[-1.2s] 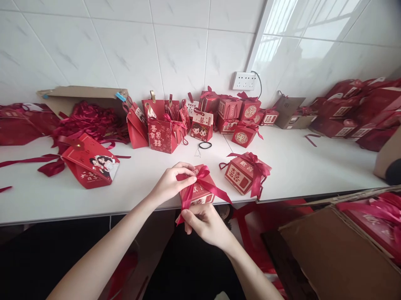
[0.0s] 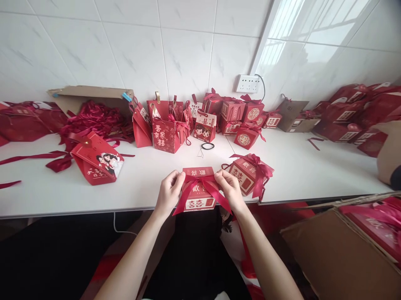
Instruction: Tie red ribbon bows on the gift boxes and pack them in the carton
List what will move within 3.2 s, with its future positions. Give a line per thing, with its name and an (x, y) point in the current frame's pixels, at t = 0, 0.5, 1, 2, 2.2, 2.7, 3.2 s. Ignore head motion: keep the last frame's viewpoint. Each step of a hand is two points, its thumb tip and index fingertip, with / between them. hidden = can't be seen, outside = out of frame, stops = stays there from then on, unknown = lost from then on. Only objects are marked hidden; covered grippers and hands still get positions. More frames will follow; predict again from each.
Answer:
red hexagonal gift box with ribbon bow: (199, 191) (201, 192) (238, 193) outside outside hidden hidden
left hand: (185, 173)/(175, 187) (190, 171)/(185, 181) (238, 220)/(236, 230) (238, 191)/(255, 200) (238, 191)/(254, 200) stops
right hand: (214, 172)/(219, 185) (206, 209)/(214, 166) (233, 212)/(275, 178) outside unknown

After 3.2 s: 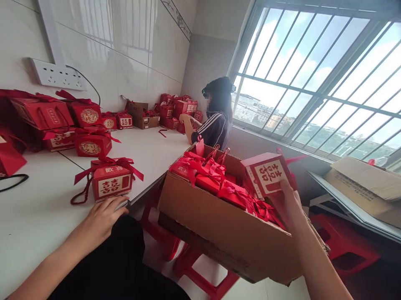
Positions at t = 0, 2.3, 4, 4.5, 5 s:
left hand: (103, 216)/(126, 215) (109, 222)/(129, 216) outside unknown
right hand: (277, 182)/(274, 172) (226, 157)/(229, 163) unknown

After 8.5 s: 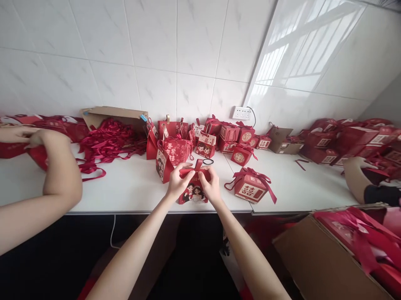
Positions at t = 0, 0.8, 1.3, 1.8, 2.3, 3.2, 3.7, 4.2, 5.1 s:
red triangular gift box with bride and groom picture: (194, 187) (193, 186) (194, 184) (192, 184) (195, 187) (283, 227) (353, 288) outside (305, 262)
left hand: (194, 170)/(192, 166) (194, 170)/(194, 173) (194, 171)/(195, 176) (194, 171)/(194, 176) (192, 196)/(190, 176) (281, 207)/(271, 191) (292, 234)/(299, 219) (309, 284)/(308, 217) (319, 219)/(308, 214)
right hand: (201, 170)/(200, 172) (201, 170)/(200, 173) (201, 172)/(199, 175) (200, 172)/(198, 175) (205, 180)/(205, 174) (305, 241)/(284, 228) (399, 292)/(388, 272) outside/(378, 264) (335, 261)/(335, 244)

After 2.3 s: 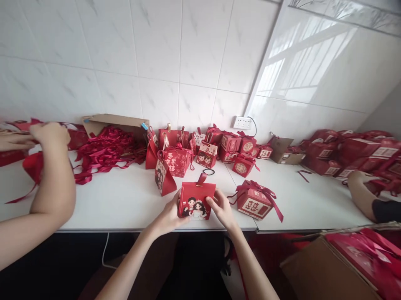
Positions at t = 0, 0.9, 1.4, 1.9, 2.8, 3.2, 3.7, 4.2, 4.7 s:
red triangular gift box with bride and groom picture: (196, 201) (296, 257) outside outside outside outside outside outside outside
left hand: (192, 211)/(190, 189) (295, 234)/(281, 213) (310, 271)/(314, 248) outside/(325, 248) (337, 250)/(324, 242) (343, 267)/(332, 260) (345, 272)/(324, 259) (339, 257)/(329, 260) (335, 262)/(345, 265)
right hand: (207, 194)/(206, 187) (322, 274)/(295, 255) outside outside outside/(358, 281) (373, 288)/(370, 282) (358, 282)/(357, 279) (355, 283)/(361, 286) (361, 285)/(363, 288)

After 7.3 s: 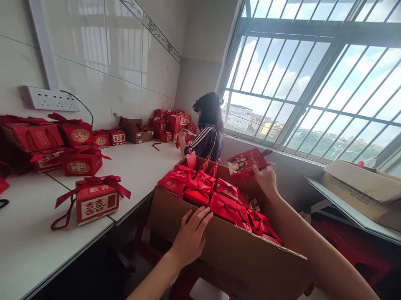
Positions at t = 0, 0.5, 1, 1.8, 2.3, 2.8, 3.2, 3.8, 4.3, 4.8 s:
left hand: (200, 229)/(214, 213) (132, 265)/(147, 251) unknown

